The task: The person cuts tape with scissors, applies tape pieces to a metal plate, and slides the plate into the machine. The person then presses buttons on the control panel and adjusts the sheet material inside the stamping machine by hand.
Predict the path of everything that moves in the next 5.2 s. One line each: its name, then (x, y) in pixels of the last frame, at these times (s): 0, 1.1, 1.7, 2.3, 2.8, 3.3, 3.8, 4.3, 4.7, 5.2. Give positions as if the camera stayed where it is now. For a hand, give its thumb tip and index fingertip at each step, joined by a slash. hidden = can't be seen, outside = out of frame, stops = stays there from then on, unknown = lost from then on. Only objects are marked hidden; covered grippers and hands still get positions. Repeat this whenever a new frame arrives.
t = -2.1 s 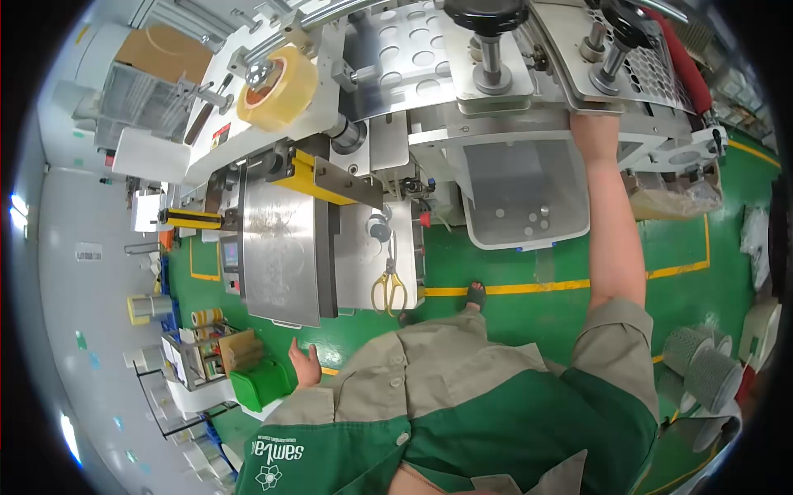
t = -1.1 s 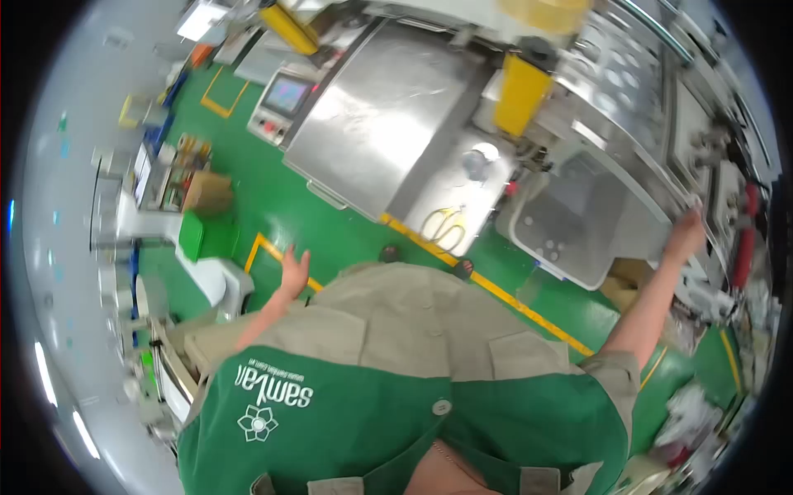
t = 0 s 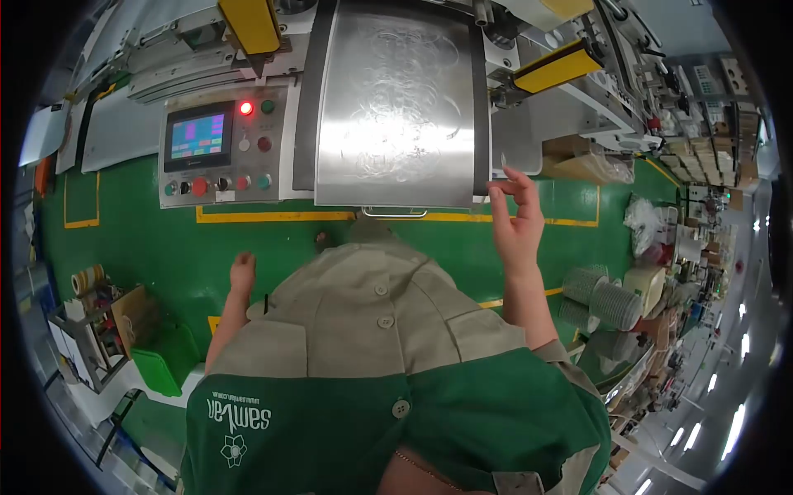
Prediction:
scratched metal plate: (396, 109) (402, 107) (399, 106) (401, 99) (401, 92) (397, 84) (395, 88) (397, 96) stops
small clear tape piece: (504, 162) (486, 141) stops
right hand: (493, 191)/(506, 170) (457, 190)/(483, 143) stops

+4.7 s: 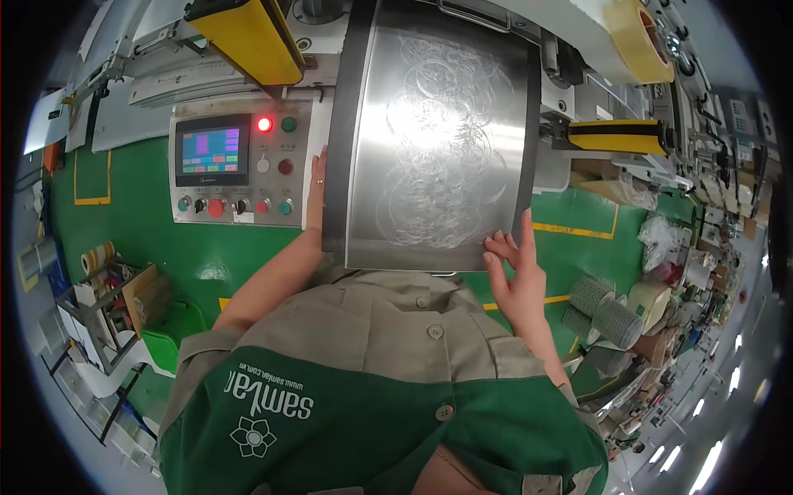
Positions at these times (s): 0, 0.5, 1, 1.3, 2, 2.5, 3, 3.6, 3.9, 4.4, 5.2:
scratched metal plate: (440, 139) (441, 142) (442, 140) (440, 145) (438, 150) (436, 154) (442, 158) (446, 168) (450, 194) stops
small clear tape piece: (528, 208) (527, 209) (528, 210) (530, 209) (534, 206) (534, 207) (536, 211) (538, 216) (540, 216) (540, 221) hidden
left hand: (331, 184)/(343, 154) (333, 167)/(364, 155) (372, 165)/(398, 157) (374, 169)/(397, 161) (370, 184)/(383, 171) (369, 183)/(376, 164) (354, 195)/(357, 170) (325, 189)/(321, 163) (276, 200)/(259, 172) (436, 253)/(457, 202) (441, 339)/(460, 310)
right hand: (491, 256)/(529, 212) (491, 256)/(529, 214) (491, 256)/(529, 213) (492, 257)/(529, 214) (492, 257)/(531, 216) (492, 257)/(531, 216) (494, 256)/(532, 219) (494, 254)/(533, 222) (495, 252)/(533, 221) (494, 255)/(536, 224) (529, 290)/(567, 272)

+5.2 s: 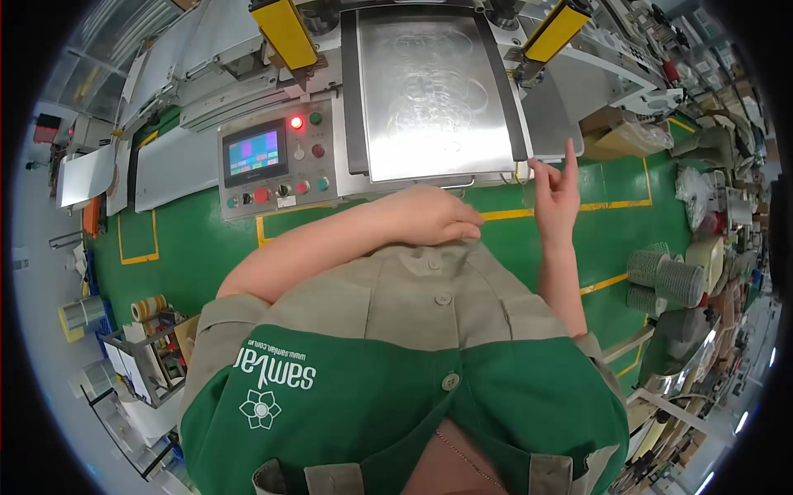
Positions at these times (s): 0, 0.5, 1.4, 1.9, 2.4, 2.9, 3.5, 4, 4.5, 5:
scratched metal plate: (431, 97) (437, 100) (433, 86) (434, 98) (418, 112) (419, 127) (429, 125) (426, 128) (401, 121) (415, 121)
left hand: (471, 232)/(483, 203) (439, 84)/(415, 49) (492, 202)/(491, 150) (413, 213)/(406, 219) (335, 160)/(355, 147) (337, 176)/(353, 160) (355, 178)/(365, 159) (362, 180)/(369, 159) (363, 170)/(370, 151) (364, 162)/(361, 141)
right hand: (539, 167)/(566, 142) (538, 185)/(569, 160) (540, 163)/(570, 137) (542, 202)/(575, 177) (531, 132)/(556, 127) (520, 128)/(540, 126) (519, 127)/(538, 128) (518, 128)/(540, 126) (509, 112)/(536, 90) (520, 109)/(544, 96)

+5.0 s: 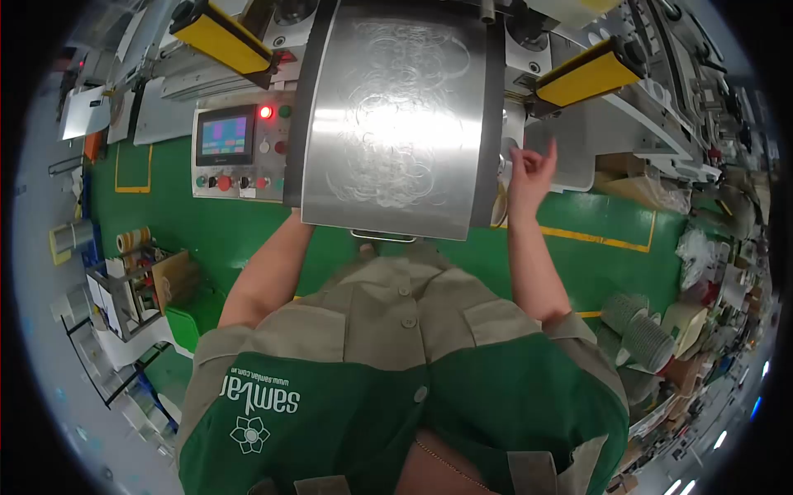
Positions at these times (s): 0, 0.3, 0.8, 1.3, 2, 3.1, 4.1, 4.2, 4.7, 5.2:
scratched metal plate: (396, 126) (405, 124) (414, 123) (410, 121) (406, 124) (391, 126) stops
small round foil disc: (509, 148) (442, 174) (416, 165) (412, 161) (421, 166) (500, 132) stops
small clear tape piece: hidden hidden hidden hidden hidden hidden hidden hidden (472, 175) (461, 163)
left hand: (332, 163)/(332, 141) (333, 158)/(331, 135) (331, 168)/(327, 146) (334, 169)/(328, 141) (332, 170)/(323, 143) (353, 161)/(348, 133) (340, 170)/(337, 147) (338, 161)/(335, 142) (309, 171)/(306, 153) (257, 166)/(255, 159)
right hand: (514, 152)/(551, 141) (460, 179)/(507, 134) (426, 191)/(436, 144) (423, 183)/(433, 135) (425, 183)/(443, 127) (489, 153)/(511, 134) (561, 201)/(559, 195) (551, 206)/(548, 197) (447, 225)/(469, 181) (442, 223)/(457, 173)

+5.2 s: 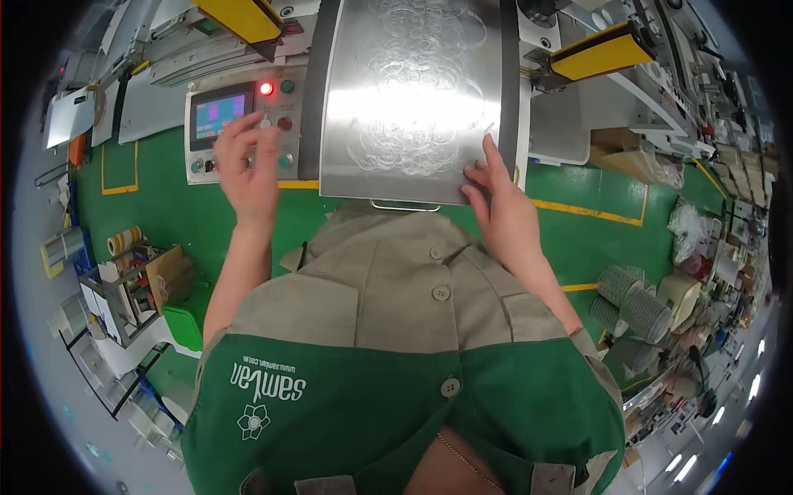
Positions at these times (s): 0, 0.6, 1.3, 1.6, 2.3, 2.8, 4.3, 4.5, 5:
scratched metal plate: (414, 97) (415, 100) (461, 89) (479, 89) (421, 97) (409, 89) (406, 86) (403, 84) (404, 91)
left hand: (272, 136)/(270, 128) (430, 257)/(430, 251) (437, 251)/(441, 211) (446, 252)/(441, 213) (432, 256)/(421, 223) (412, 242)/(397, 212) (405, 232)/(381, 217) (402, 232)/(378, 218) (399, 229)/(378, 223)
right hand: (470, 189)/(487, 138) (475, 184)/(491, 136) (479, 190)/(499, 138) (479, 192)/(498, 140) (473, 180)/(491, 127) stops

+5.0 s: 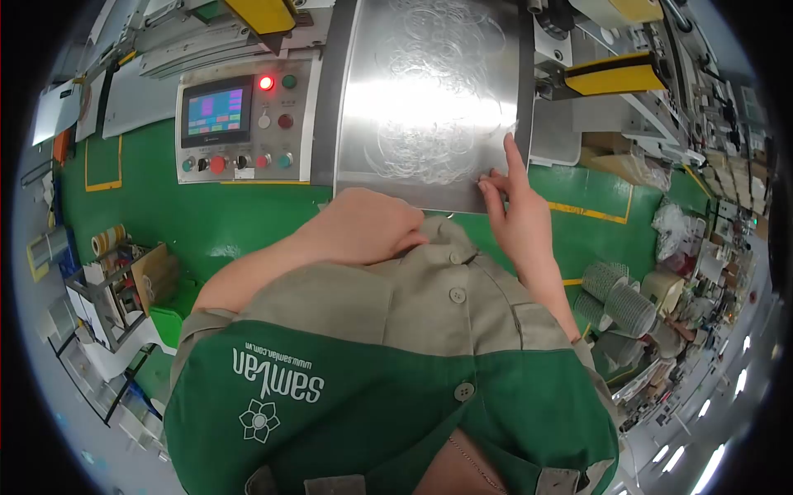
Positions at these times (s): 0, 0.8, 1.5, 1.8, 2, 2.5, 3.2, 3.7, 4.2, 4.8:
scratched metal plate: (430, 99) (434, 104) (432, 103) (426, 100) (423, 98) (424, 96) (424, 92) (427, 88) (428, 80) (427, 77)
left hand: (423, 240)/(398, 233) (425, 244)/(417, 226) (408, 244)/(407, 225) (370, 225)/(368, 206) (378, 228)/(377, 206) (384, 223)/(390, 180) (390, 227)/(390, 175) (393, 225)/(392, 178) (393, 228)/(392, 179) (386, 224)/(392, 178)

